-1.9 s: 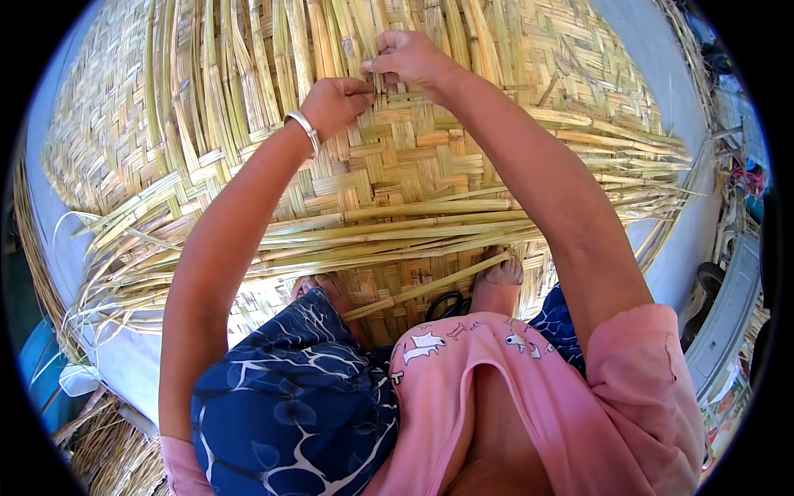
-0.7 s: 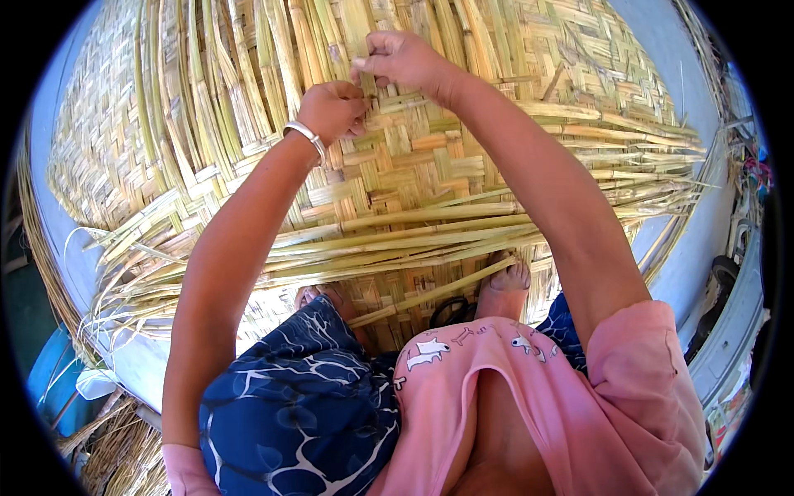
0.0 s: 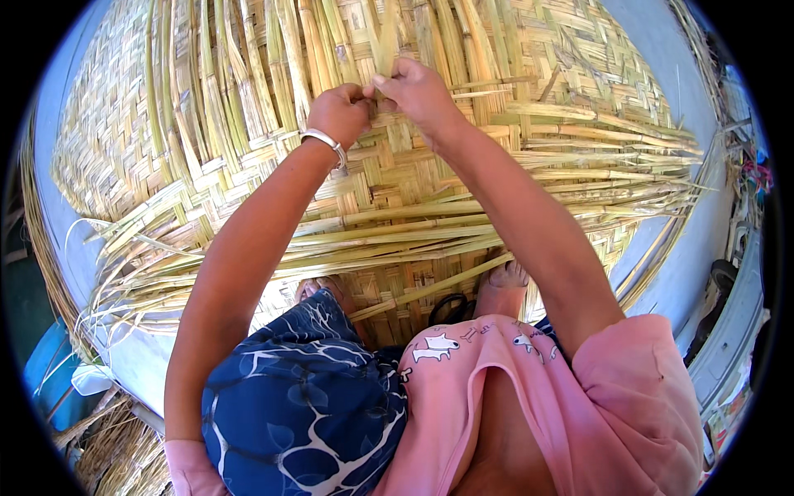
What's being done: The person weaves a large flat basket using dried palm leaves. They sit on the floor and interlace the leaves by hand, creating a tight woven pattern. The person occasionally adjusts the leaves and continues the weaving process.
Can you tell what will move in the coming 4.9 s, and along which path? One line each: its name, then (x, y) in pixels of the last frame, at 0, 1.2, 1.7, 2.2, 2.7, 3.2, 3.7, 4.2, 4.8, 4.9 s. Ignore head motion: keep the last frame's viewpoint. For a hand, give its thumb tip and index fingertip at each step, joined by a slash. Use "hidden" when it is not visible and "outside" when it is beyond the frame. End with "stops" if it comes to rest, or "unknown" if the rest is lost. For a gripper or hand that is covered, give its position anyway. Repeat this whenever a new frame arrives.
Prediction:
thin pale leaf strip: (469, 94) (433, 95) (419, 102) (431, 98) (514, 108) hidden hidden hidden hidden hidden
long split yellow leaf strip: hidden hidden (483, 240) (482, 248) (506, 216) (317, 97) (344, 165) (358, 146) (360, 112) (360, 102)
left hand: (369, 101)/(369, 100) (350, 96)/(349, 94) (353, 107)/(352, 100) (361, 105)/(360, 98) (473, 57)/(480, 48) (334, 237)/(327, 227) (368, 238)/(375, 239) (378, 206)/(387, 212) (386, 180)/(392, 186) (388, 175)/(391, 181)
right hand: (377, 76)/(374, 80) (576, 210)/(569, 199) (489, 239)/(478, 229) (484, 254)/(474, 252) (509, 200)/(489, 204) (320, 67)/(320, 90) (342, 191)/(357, 184) (353, 175)/(378, 169) (361, 148)/(381, 147) (363, 135)/(381, 135)

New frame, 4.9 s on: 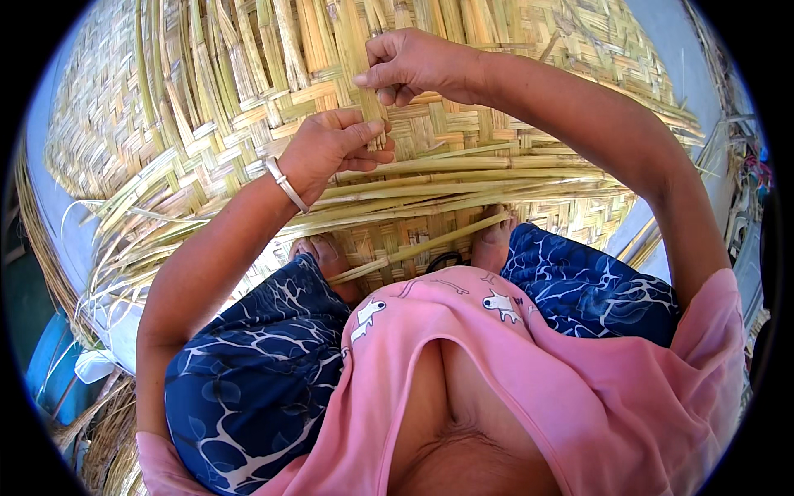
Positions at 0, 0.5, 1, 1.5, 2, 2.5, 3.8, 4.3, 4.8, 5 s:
thin pale leaf strip: hidden hidden hidden hidden hidden hidden (443, 43) (437, 44) (459, 45) (462, 52)
long split yellow leaf strip: (354, 56) (390, 18) (374, 18) (362, 23) (356, 20) (354, 13) (415, 4) (428, 15) stops
left hand: (381, 124)/(384, 131) (368, 115)/(365, 99) (361, 109)/(363, 79) (374, 100)/(369, 82) (356, 13)/(352, 12) (355, 11)/(349, 19) (406, 44)/(395, 48) (404, 36)/(396, 41) (410, 53)/(410, 47) (413, 55)/(415, 50)
right hand: (356, 86)/(374, 86) (383, 45)/(396, 47) (367, 43)/(382, 47) (365, 49)/(375, 47) (365, 64)/(374, 62) (349, 45)/(362, 47) (437, 4)/(436, 2) outside (480, 38)/(470, 33) (488, 56)/(475, 47)

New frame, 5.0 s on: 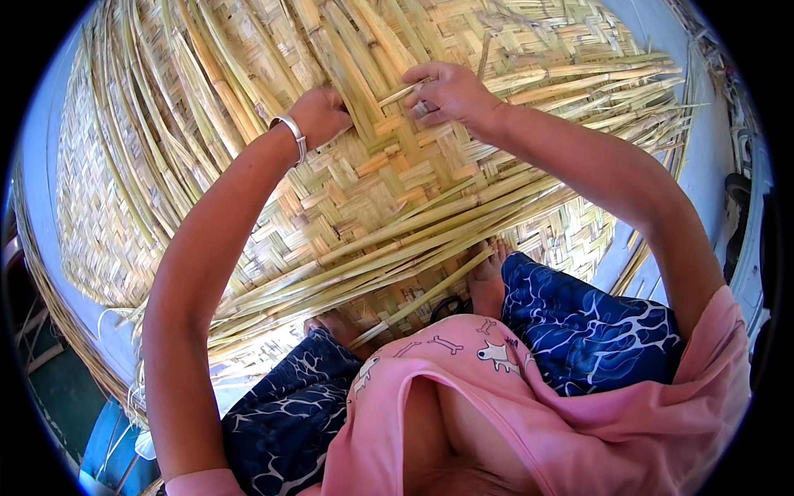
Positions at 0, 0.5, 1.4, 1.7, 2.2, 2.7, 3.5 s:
thin pale leaf strip: (397, 95) (387, 94) (381, 114) (382, 114) (408, 100) (428, 89) (424, 81)
left hand: (352, 117)/(355, 109) (350, 116)/(354, 106) (341, 166)/(341, 131) (343, 166)/(343, 131) (345, 138)/(349, 119) (409, 102)/(401, 95) (410, 99)/(401, 93)
right hand: (420, 93)/(406, 86) (395, 98)/(398, 84) (392, 108)/(409, 100) (396, 107)/(409, 97) (435, 98)/(440, 95) (434, 76)/(424, 70) (381, 42)/(380, 36)

